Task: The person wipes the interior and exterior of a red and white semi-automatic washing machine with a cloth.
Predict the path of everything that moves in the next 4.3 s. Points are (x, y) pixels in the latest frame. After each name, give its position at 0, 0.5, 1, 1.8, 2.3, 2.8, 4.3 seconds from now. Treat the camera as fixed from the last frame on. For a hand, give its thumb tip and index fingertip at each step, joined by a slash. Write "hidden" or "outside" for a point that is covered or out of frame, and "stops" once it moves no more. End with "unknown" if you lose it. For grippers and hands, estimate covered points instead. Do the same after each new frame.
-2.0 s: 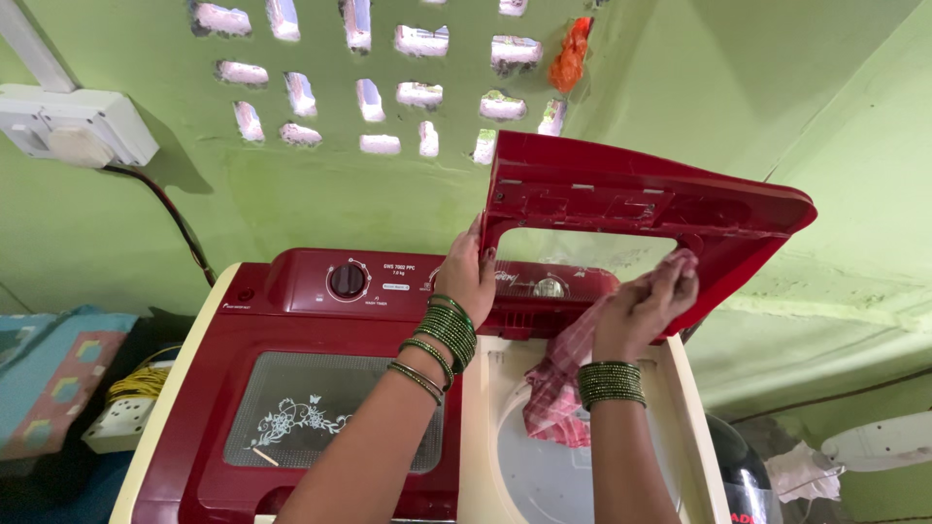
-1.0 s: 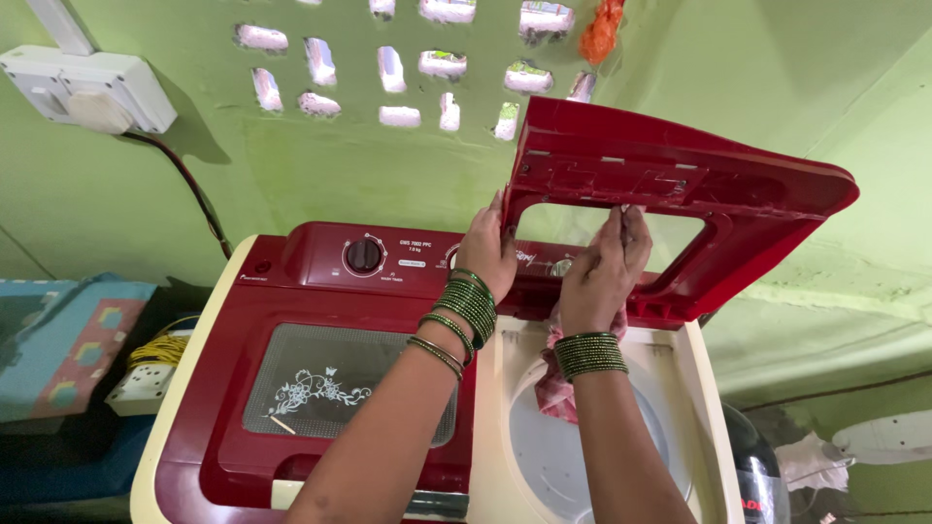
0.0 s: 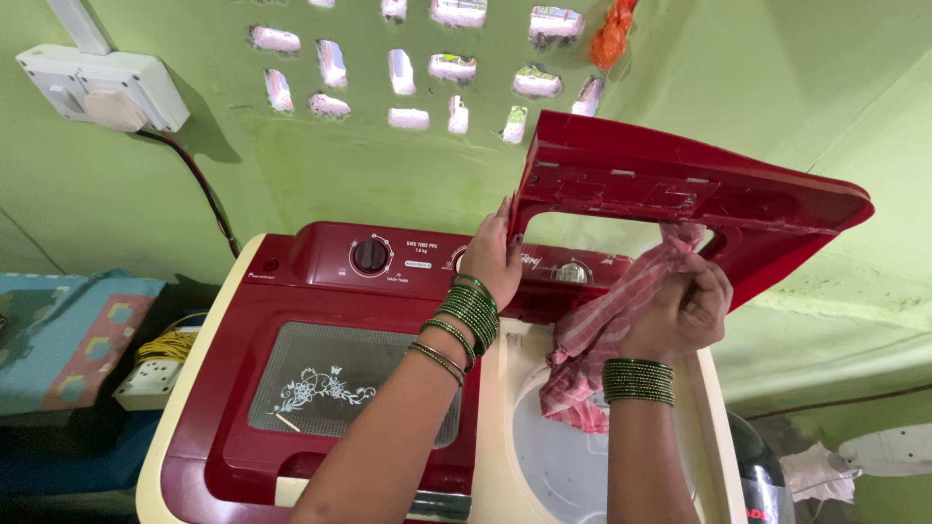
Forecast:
pink striped cloth: (600, 332) (612, 350) (602, 354) (656, 380) (666, 333) (651, 335) (602, 372)
left hand: (513, 245)/(506, 196) (514, 251)/(501, 197) (583, 335)/(576, 281) (638, 365)/(642, 357) (673, 261)/(674, 243) (664, 277)/(668, 258) (539, 348)/(530, 310)
right hand: (682, 271)/(677, 265) (699, 289)/(705, 275) (626, 308)/(618, 292) (689, 355)/(669, 345) (754, 252)/(763, 230) (725, 248)/(739, 221) (657, 332)/(660, 303)

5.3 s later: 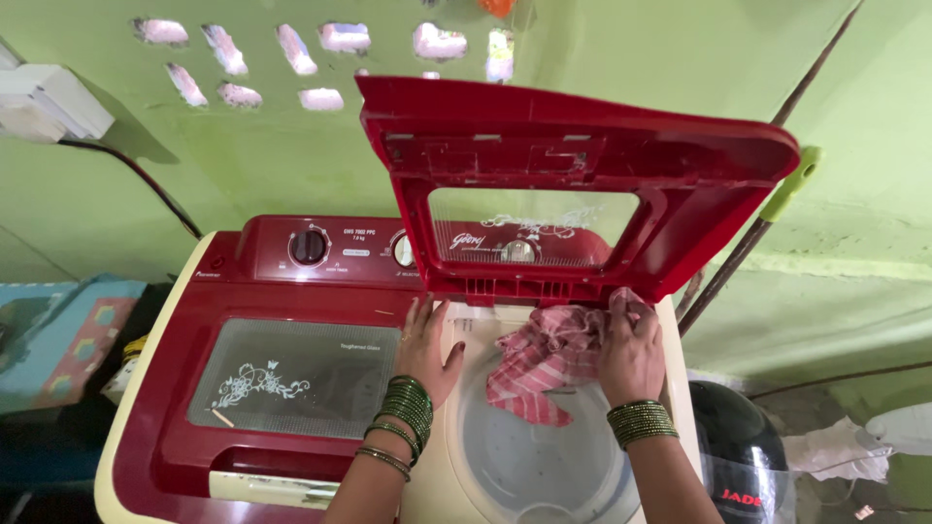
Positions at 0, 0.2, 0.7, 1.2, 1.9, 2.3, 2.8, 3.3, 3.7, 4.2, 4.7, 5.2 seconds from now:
pink striped cloth: (550, 354) (542, 357) (544, 354) (551, 352) (550, 353) (542, 351) (515, 368) (524, 363) (506, 370) (507, 379) (551, 371) (536, 433)
left hand: (458, 345)/(443, 297) (462, 348)/(447, 298) (463, 347)/(449, 298) (463, 349)/(449, 299) (464, 349)/(450, 300) (463, 348)/(450, 300) (462, 349)/(451, 299) (462, 349)/(450, 300) (459, 350)/(449, 301) (459, 351)/(451, 302) (455, 348)/(449, 303) (421, 342)/(427, 296)
right hand: (611, 328)/(616, 296) (603, 320)/(613, 288) (611, 320)/(612, 293) (635, 309)/(642, 287) (622, 335)/(628, 324) (612, 319)/(620, 299) (572, 330)/(585, 296) (615, 315)/(634, 298) (566, 321)/(582, 298) (572, 346)/(576, 330) (659, 343)/(648, 326) (580, 338)/(566, 319)

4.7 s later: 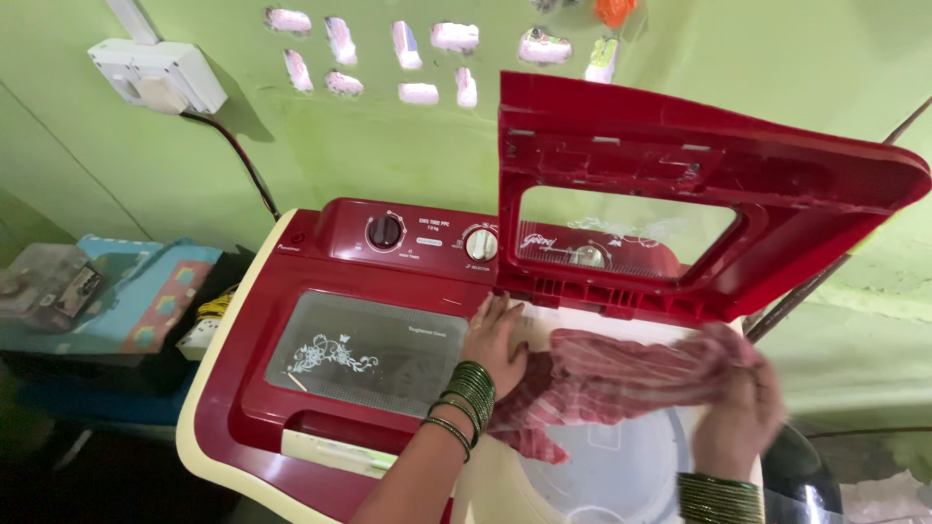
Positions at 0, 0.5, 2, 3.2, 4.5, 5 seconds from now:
pink striped cloth: (619, 377) (604, 434) (665, 418) (687, 448) (653, 455) (641, 473)
left hand: (519, 345)/(518, 301) (487, 335)/(498, 292) (478, 331)/(489, 292) stops
right hand: (737, 362)/(727, 344) (656, 347)/(645, 326) (560, 342)/(582, 313) (634, 345)/(687, 326) (638, 345)/(646, 334) (652, 350)/(681, 332)

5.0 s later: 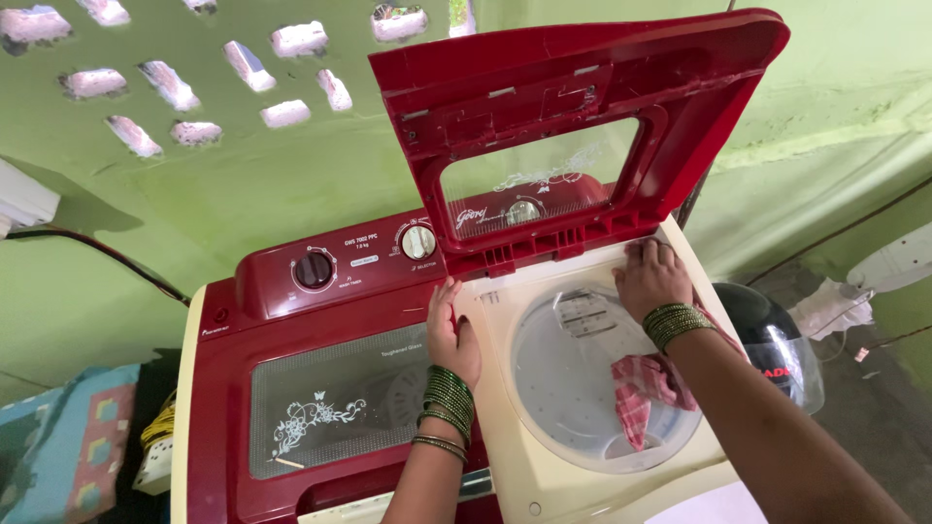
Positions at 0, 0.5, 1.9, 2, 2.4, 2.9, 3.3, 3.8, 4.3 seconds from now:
pink striped cloth: (651, 384) (647, 386) (665, 432) (672, 438) (667, 444) (762, 411) (723, 393) (735, 431) (698, 492)
left hand: (461, 323)/(458, 282) (462, 323)/(464, 285) (452, 312)/(460, 280) (453, 310)/(461, 280) (457, 310)/(465, 280) (457, 313)/(464, 285) (453, 316)/(461, 287) (455, 315)/(463, 289) (452, 401)/(466, 372)
right hand: (617, 273)/(634, 247) (612, 272)/(640, 249) (697, 405)/(715, 414) (703, 390)/(708, 393) (630, 441)/(641, 409) (745, 396)/(738, 382) (698, 400)/(691, 365) (705, 449)/(719, 429) (669, 482)/(677, 485)

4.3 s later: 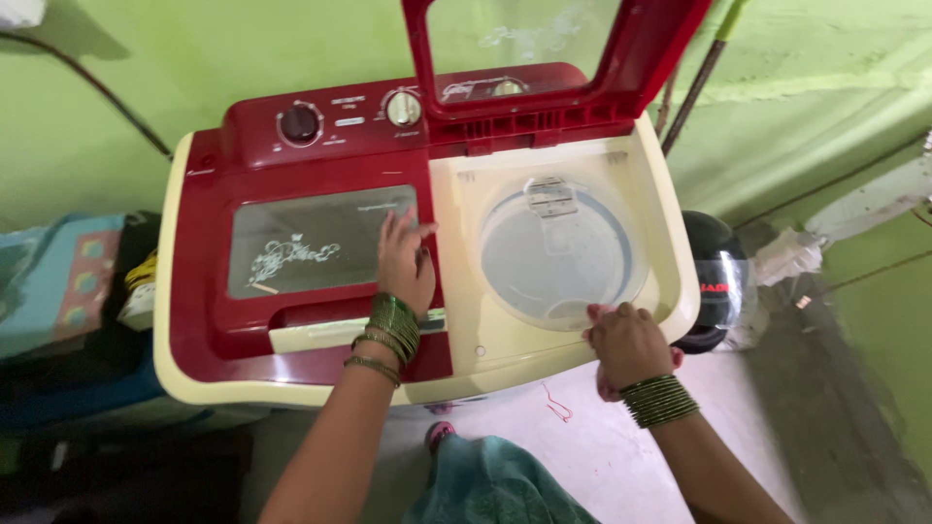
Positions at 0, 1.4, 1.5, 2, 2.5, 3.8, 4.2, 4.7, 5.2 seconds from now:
pink striped cloth: (619, 349) (645, 328) (625, 332) (530, 360) (509, 385) (487, 212) (494, 218) (499, 241) (512, 294)
left hand: (421, 253)/(436, 230) (427, 331)/(418, 300) (427, 331)/(418, 300) (417, 341)/(419, 301) (415, 344)/(420, 306) (402, 316)/(393, 290) stops
right hand: (596, 340)/(603, 345) (633, 328)/(637, 325) (611, 331)/(611, 327) (483, 353)/(491, 347) (515, 354)/(499, 344) (456, 175)/(461, 170) (450, 187)/(444, 176) (456, 206)/(451, 198) (461, 263)/(459, 257)

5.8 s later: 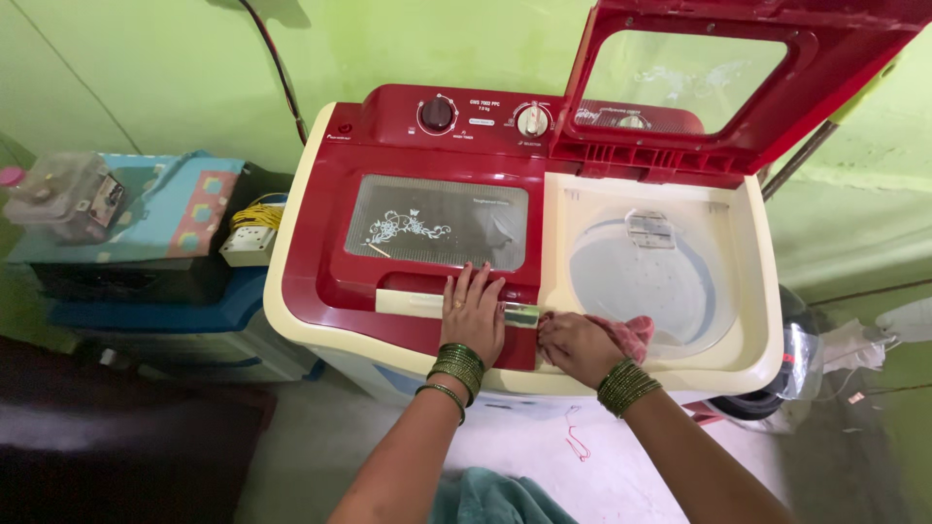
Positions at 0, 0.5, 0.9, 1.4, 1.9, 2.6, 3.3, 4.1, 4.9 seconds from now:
pink striped cloth: (619, 336) (618, 339) (666, 338) (695, 388) (641, 394) (659, 449) (649, 446) (592, 405) (562, 368)
left hand: (498, 305)/(498, 280) (499, 306)/(499, 280) (498, 307)/(498, 281) (497, 307)/(499, 282) (495, 308)/(497, 283) (495, 313)/(496, 288) (499, 315)/(503, 289) (587, 392)/(591, 373) (557, 325)/(558, 333)
right hand: (547, 350)/(547, 348) (549, 366)/(546, 361) (608, 368)/(611, 376) (597, 370)/(604, 358) (556, 374)/(552, 371) (650, 388)/(652, 385) (665, 439)/(651, 424) (654, 364)/(638, 350) (586, 394)/(595, 345)

